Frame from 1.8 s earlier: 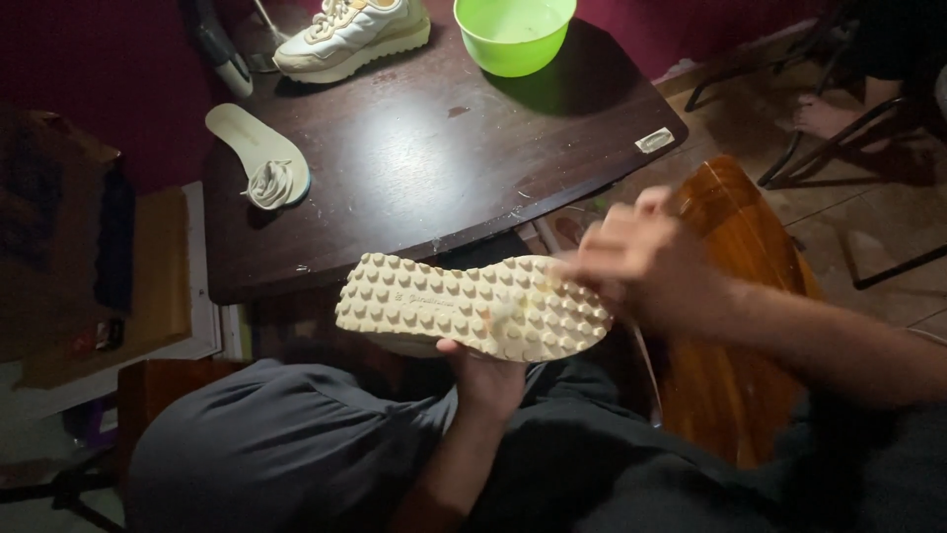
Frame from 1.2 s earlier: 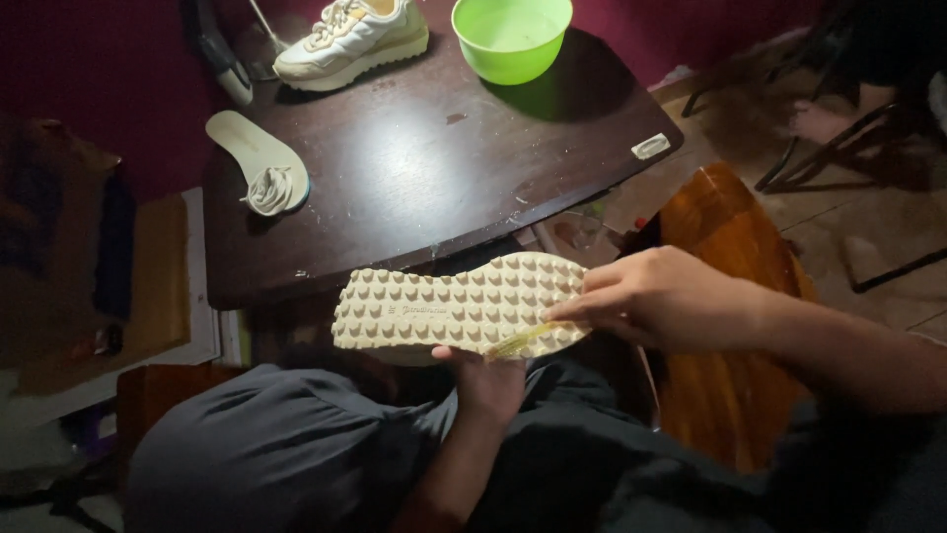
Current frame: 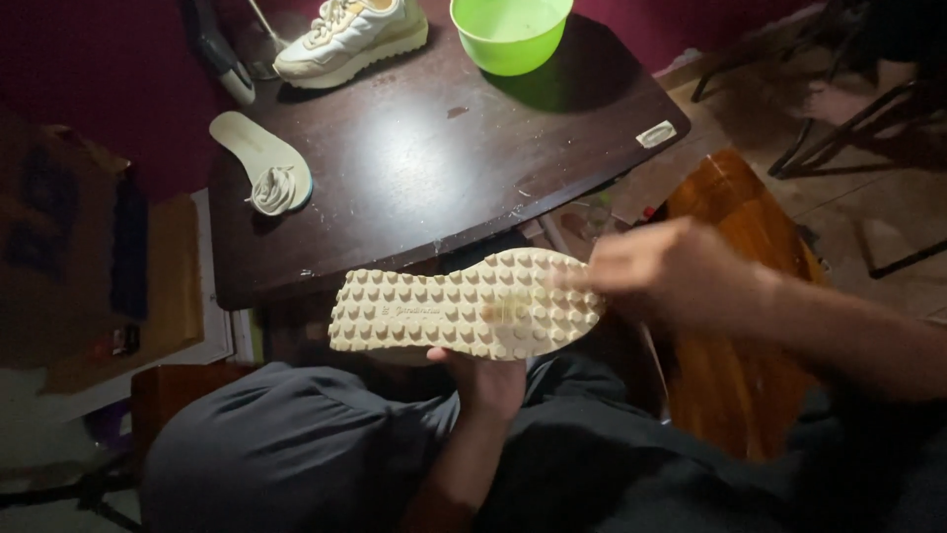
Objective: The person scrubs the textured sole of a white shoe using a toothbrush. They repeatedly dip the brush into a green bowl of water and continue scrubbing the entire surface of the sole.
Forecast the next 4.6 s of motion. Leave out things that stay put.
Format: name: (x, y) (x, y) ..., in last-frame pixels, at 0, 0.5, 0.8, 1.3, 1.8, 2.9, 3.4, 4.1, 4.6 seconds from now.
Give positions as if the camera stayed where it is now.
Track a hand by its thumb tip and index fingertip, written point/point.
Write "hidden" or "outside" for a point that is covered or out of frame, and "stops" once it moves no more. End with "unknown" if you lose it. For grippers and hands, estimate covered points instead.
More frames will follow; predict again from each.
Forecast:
white sneaker with cream studded sole: (468, 308) (465, 315) (477, 323) (476, 328) (471, 323) (472, 326) (470, 323) (471, 321) (483, 322)
yellow toothbrush: (545, 293) (532, 322) (549, 355) (557, 291) (571, 294) (564, 328) (575, 336) (576, 305) (574, 264)
left hand: (418, 345)/(457, 285) (416, 344)/(459, 285) (411, 344)/(456, 281) (410, 346)/(453, 288) (416, 347)/(455, 294) (421, 331)/(456, 281) (428, 326)/(460, 285) (419, 320)/(454, 274) (397, 314)/(423, 280)
right hand: (601, 291)/(569, 282) (596, 304)/(558, 299) (600, 328)/(561, 329) (589, 275)/(571, 275) (588, 299)/(576, 288) (560, 338)/(604, 290) (560, 345)/(604, 290) (579, 276)/(631, 247) (584, 255)/(637, 234)

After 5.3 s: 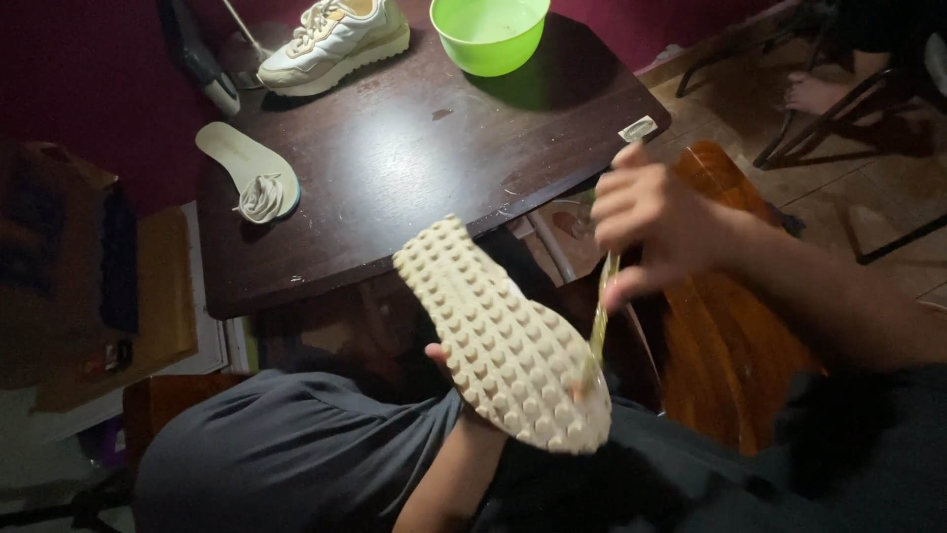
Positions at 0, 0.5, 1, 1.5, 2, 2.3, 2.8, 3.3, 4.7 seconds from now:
white sneaker with cream studded sole: (503, 339) (510, 346) (517, 339) (503, 335) (479, 329) (472, 321) (441, 313) (402, 330) (399, 345)
yellow toothbrush: (604, 303) (583, 302) (595, 337) (593, 302) (558, 254) (569, 275) (552, 304) (542, 269) (520, 259)
left hand: (387, 320)/(411, 282) (387, 324)/(413, 285) (383, 339)/(410, 297) (378, 344)/(406, 299) (376, 340)/(405, 294) (379, 339)/(415, 281) (376, 350)/(414, 285) (473, 371)/(433, 286) (461, 318)/(447, 301)
right hand: (599, 310)/(629, 252) (587, 330)/(618, 270) (594, 354)/(616, 283) (588, 311)/(621, 261) (571, 260)/(614, 228) (582, 264)/(604, 246) (564, 285)/(593, 264) (581, 278)/(577, 270) (544, 264)/(564, 269)

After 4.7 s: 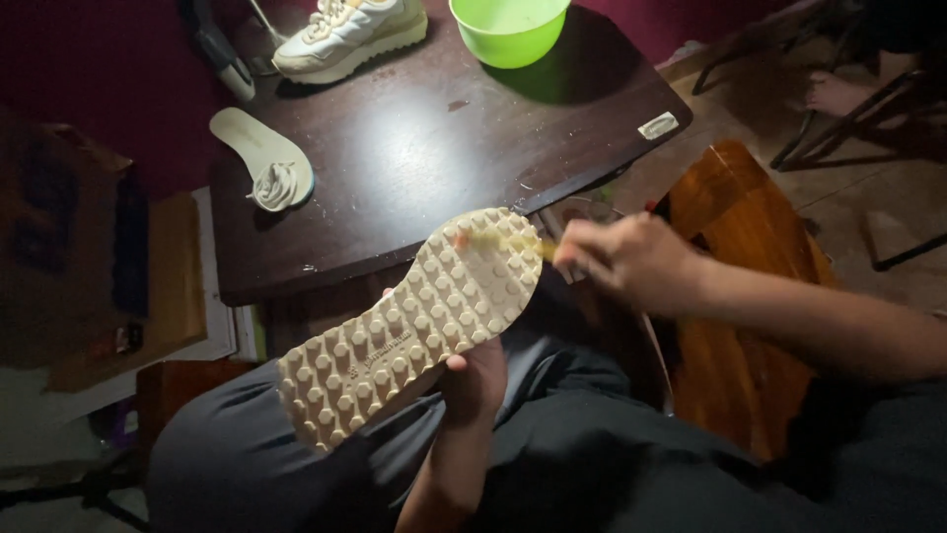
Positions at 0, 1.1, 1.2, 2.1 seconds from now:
white sneaker with cream studded sole: (413, 329) (401, 328) (400, 321) (427, 314)
yellow toothbrush: (537, 247) (542, 250) (538, 251) (564, 295)
left hand: (477, 304)/(462, 286) (450, 331)/(406, 303) (382, 374)/(384, 307) (383, 374)/(398, 302)
right hand: (562, 253)/(581, 259) (571, 256)/(580, 254) (569, 261)/(579, 263) (577, 278)/(602, 256)

